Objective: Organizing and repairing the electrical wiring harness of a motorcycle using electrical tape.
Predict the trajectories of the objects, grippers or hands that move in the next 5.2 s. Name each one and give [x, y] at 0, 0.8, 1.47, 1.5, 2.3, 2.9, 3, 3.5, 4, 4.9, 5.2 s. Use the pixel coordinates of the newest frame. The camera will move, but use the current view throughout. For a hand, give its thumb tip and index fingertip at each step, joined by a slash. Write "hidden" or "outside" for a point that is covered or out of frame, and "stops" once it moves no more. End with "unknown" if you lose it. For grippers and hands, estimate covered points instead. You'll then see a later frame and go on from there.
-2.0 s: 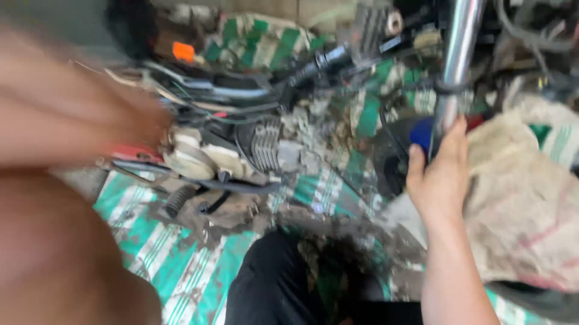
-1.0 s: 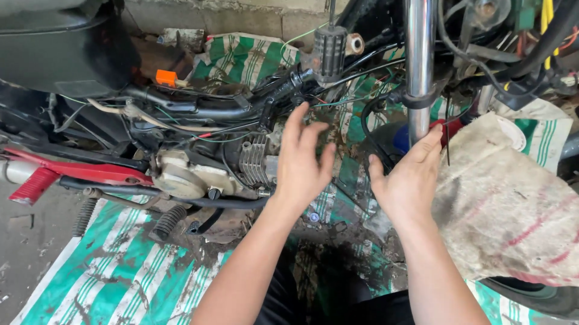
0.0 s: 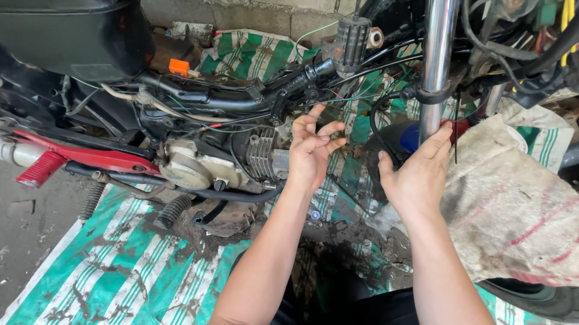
thin green wire: [324, 102] [345, 97] [356, 92] [357, 92] [351, 96] [343, 103] [340, 106] [338, 108] [336, 117] [334, 126] [312, 109]
left hand: [326, 139]/[311, 123] [368, 92]/[377, 96] [372, 87]/[379, 88] [372, 86]/[378, 86] [368, 92]/[372, 77] [364, 97]/[378, 92] [365, 100]/[377, 95] [378, 99]/[379, 98] [377, 109]/[378, 107] [367, 120]/[377, 114] [334, 134]/[320, 114]
right hand: [384, 155]/[451, 122] [381, 156]/[451, 122] [378, 158]/[448, 125] [378, 158]/[448, 125] [388, 164]/[445, 128] [392, 164]/[446, 130] [392, 163]/[447, 131] [390, 164]/[444, 130] [390, 166]/[443, 134] [373, 184]/[379, 190] [349, 191]/[360, 187]

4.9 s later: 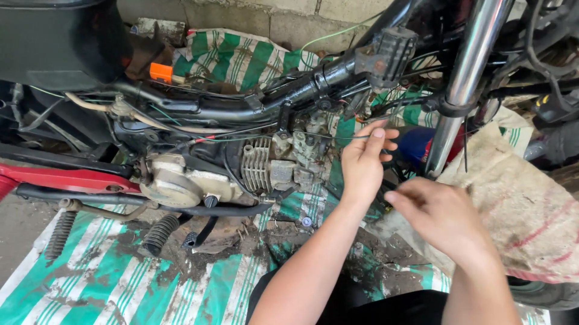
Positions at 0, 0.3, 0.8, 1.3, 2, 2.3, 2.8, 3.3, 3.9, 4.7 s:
thin green wire: [351, 137] [324, 119] [328, 119] [328, 120] [328, 115] [327, 115] [329, 115] [328, 114] [326, 113] [323, 111]
left hand: [380, 129]/[388, 122] [343, 143]/[326, 122] [337, 136]/[331, 115] [342, 135]/[333, 112] [347, 137]/[332, 115] [343, 135]/[333, 115] [334, 122]/[332, 115] [332, 119]/[333, 111] [326, 121]/[332, 114] [324, 115]/[326, 114]
right hand: [391, 196]/[394, 201] [362, 203]/[370, 198] [354, 208]/[361, 200] [353, 208]/[359, 200] [357, 209]/[362, 200] [358, 209]/[363, 200] [360, 209]/[365, 200] [359, 208]/[364, 199] [374, 209]/[378, 198] [383, 190]/[382, 180]

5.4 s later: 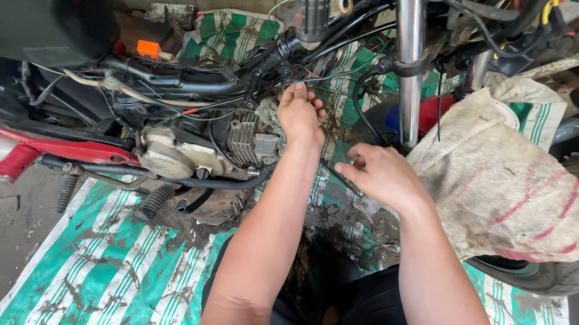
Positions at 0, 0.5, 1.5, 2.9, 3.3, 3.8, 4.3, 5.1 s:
left hand: [297, 87]/[306, 85] [299, 84]/[306, 83] [300, 86]/[309, 83] [298, 110]/[301, 87] [295, 116]/[293, 101] [290, 116]/[292, 100] [292, 118]/[298, 101] [304, 118]/[301, 97]
right hand: [339, 165]/[348, 156] [341, 168]/[349, 159] [343, 169]/[352, 161] [313, 138]/[320, 82] [329, 135]/[331, 78] [352, 71]/[347, 60] [340, 67]/[331, 65] [356, 65]/[349, 61]

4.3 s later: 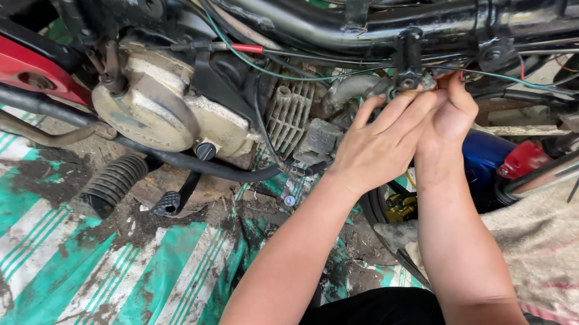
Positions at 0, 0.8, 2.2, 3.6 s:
left hand: [409, 122]/[431, 102] [413, 125]/[435, 98] [417, 125]/[433, 104] [425, 134]/[437, 111]
right hand: [458, 74]/[447, 66] [467, 77]/[464, 70] [425, 69]/[415, 73] [379, 67]/[365, 72]

